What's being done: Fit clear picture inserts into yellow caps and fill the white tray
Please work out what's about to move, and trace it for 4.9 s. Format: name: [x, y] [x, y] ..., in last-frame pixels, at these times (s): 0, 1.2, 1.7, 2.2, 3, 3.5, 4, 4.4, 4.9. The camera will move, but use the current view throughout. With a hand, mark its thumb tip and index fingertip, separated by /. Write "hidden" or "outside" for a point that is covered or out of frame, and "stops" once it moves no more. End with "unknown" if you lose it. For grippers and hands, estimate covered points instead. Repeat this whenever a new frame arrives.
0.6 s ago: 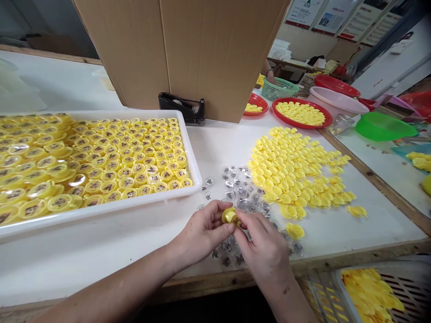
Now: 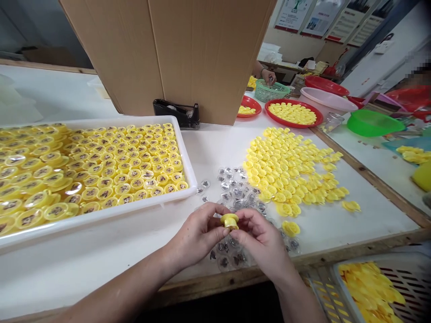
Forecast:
yellow cap with picture insert: [230, 221] [103, 139] [61, 139] [58, 135] hidden hidden hidden hidden hidden
yellow cap: [291, 228] [291, 228] [291, 228] [291, 228] [291, 228] [291, 228] [303, 217] [233, 213] [231, 217]
clear picture insert: hidden hidden hidden hidden hidden [331, 227] [319, 223] [241, 218] [231, 217]
left hand: [232, 230]/[231, 220] [112, 151]/[113, 137] [68, 143]/[62, 139] [70, 144]/[61, 142] [224, 216]/[230, 209] [293, 233]/[302, 220] [288, 223]/[288, 213] [239, 226]/[233, 207] [234, 208]/[227, 207]

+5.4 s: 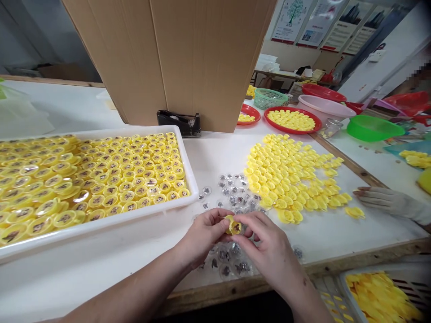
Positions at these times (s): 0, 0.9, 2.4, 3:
yellow cap: [234, 226] [232, 225] [233, 232] [225, 233]
left hand: [237, 219]/[234, 217] [238, 220]/[235, 218] [234, 222]/[243, 228] [236, 220]/[234, 236]
right hand: [239, 234]/[232, 221] [236, 232]/[233, 225] [240, 237]/[232, 225] [233, 242]/[228, 233]

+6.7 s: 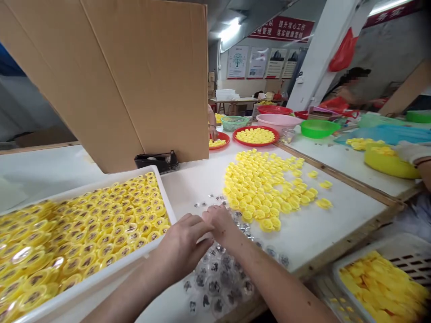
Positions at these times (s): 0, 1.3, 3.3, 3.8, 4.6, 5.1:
yellow cap: hidden [206, 249] [211, 267] [200, 263] stops
clear picture insert: hidden [211, 241] hidden [202, 262] stops
right hand: [203, 221]/[204, 222] [220, 247]/[212, 245] [205, 278]/[202, 267] [206, 271]/[199, 260] [203, 265]/[194, 259] [206, 266]/[198, 260]

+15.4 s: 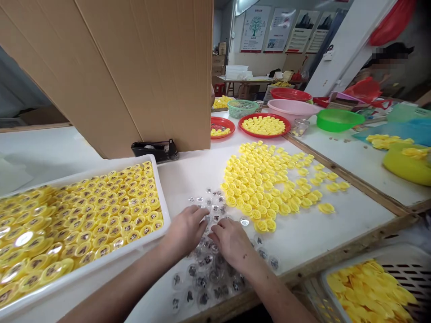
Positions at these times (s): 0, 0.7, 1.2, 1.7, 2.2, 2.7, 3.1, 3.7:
yellow cap: hidden [233, 205] [216, 219] [211, 243] [209, 245] [210, 247] [212, 247] [205, 248]
clear picture insert: hidden hidden [231, 232] [214, 243] [211, 244] [212, 248] [213, 248] [207, 250]
left hand: [204, 220]/[209, 215] [230, 209]/[234, 205] [217, 225]/[219, 218] [215, 256]/[213, 240] [209, 247]/[215, 236] [209, 248]/[216, 240] [208, 251]/[216, 238] [211, 257]/[208, 241]
right hand: [212, 233]/[213, 235] [218, 240]/[212, 235] [232, 239]/[231, 227] [221, 250]/[214, 237] [218, 250]/[210, 239] [216, 251]/[209, 241] [218, 251]/[208, 241] [215, 254]/[206, 246]

